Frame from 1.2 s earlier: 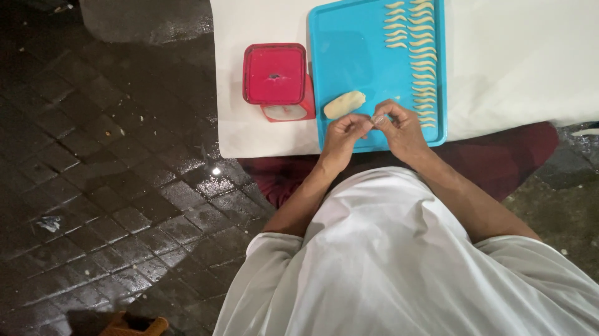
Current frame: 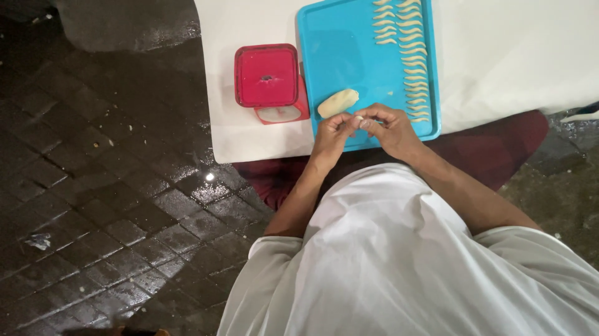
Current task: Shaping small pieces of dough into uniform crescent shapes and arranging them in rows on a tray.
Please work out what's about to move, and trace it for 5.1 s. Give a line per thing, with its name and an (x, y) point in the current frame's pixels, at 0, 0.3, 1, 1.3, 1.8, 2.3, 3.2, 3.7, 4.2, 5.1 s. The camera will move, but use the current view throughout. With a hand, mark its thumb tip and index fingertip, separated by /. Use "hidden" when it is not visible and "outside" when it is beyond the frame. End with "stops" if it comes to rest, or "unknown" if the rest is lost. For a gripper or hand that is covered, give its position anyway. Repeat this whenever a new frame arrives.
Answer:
left hand: (359, 119)/(360, 124) (359, 119)/(360, 115) (363, 116)/(362, 112) (363, 113)/(362, 101) (359, 112)/(359, 111) (350, 111)/(359, 111) (370, 121)/(368, 111) (371, 129)/(363, 116) (361, 123)/(359, 112) (364, 124)/(367, 116)
right hand: (358, 121)/(357, 115) (363, 120)/(360, 117) (369, 114)/(365, 109) (372, 113)/(364, 107) (363, 115)/(363, 112) (365, 113)/(365, 114) (368, 115)/(369, 118) (366, 119)/(365, 114) (366, 117)/(363, 119) (369, 116)/(368, 115)

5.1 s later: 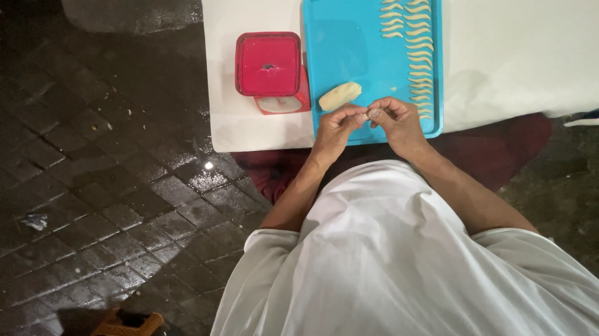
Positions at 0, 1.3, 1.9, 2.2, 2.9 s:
small piece of pale dough: (365, 115) (371, 107) (373, 95) (376, 96) (357, 115)
left hand: (365, 117)/(368, 110) (365, 107)/(366, 107) (369, 91)/(371, 92) (373, 98)/(376, 84) (356, 108)/(355, 121)
right hand: (370, 110)/(370, 109) (370, 109)/(372, 99) (371, 99)/(373, 92) (377, 92)/(377, 95) (358, 119)/(350, 108)

